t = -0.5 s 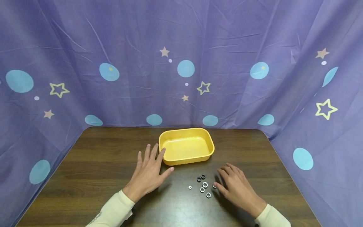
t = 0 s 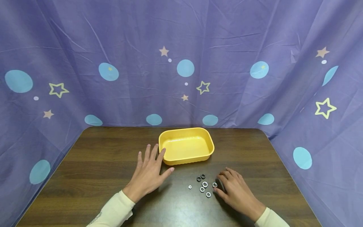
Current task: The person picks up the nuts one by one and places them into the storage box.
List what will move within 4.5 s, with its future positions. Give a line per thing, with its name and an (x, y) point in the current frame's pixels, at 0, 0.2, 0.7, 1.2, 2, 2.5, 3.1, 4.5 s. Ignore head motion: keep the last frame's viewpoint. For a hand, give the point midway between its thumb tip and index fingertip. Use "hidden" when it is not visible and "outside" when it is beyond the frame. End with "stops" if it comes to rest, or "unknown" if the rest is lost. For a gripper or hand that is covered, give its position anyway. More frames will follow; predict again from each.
silver hex nut: (215, 185) (215, 185) (215, 185) (215, 185) (213, 186) (214, 178) (210, 162) (190, 146)
left hand: (165, 158) (165, 158) (165, 159) (166, 159) (161, 153) (161, 151) stops
right hand: (211, 183) (211, 184) (212, 186) (211, 188) (211, 188) (211, 179) (207, 164) (188, 147)

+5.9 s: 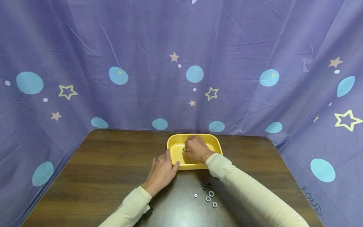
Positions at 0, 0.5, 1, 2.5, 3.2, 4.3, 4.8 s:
right hand: (182, 151) (180, 153) (178, 155) (193, 169) (208, 180) (210, 205) (210, 206)

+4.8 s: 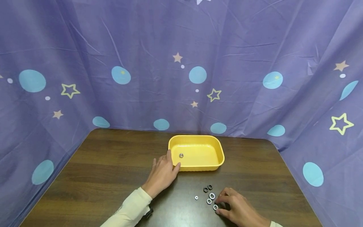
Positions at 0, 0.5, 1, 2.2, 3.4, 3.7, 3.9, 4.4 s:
silver hex nut: (216, 207) (215, 208) (216, 207) (222, 190) (219, 170) (218, 168) (217, 167) (213, 163)
right hand: (211, 208) (210, 210) (212, 211) (218, 192) (214, 171) (213, 169) (212, 168) (210, 164)

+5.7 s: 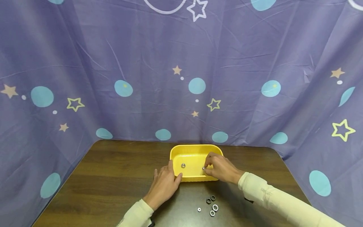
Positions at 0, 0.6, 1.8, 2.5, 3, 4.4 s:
silver hex nut: (204, 168) (199, 167) (191, 167) stops
right hand: (200, 171) (195, 169) (189, 169) (189, 171) (188, 169) (205, 182)

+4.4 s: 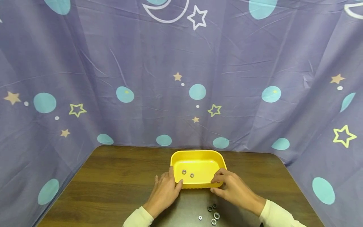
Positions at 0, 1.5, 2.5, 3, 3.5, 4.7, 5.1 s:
large silver hex nut: (217, 216) (217, 216) (217, 216) (215, 214) (216, 214) (223, 212) (227, 208)
right hand: (206, 188) (216, 213) (212, 213) (211, 216) (210, 217) (218, 215) (223, 211)

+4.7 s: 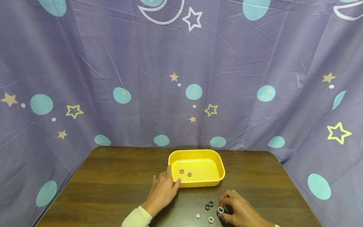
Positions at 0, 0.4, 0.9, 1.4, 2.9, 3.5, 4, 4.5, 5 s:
large silver hex nut: (221, 210) (224, 206) (228, 195) (228, 187) (214, 171) (209, 168) (204, 168) (199, 167) (197, 167)
right hand: (216, 213) (221, 209) (224, 199) (224, 190) (210, 172) (206, 169) (201, 169) (196, 168) (192, 169)

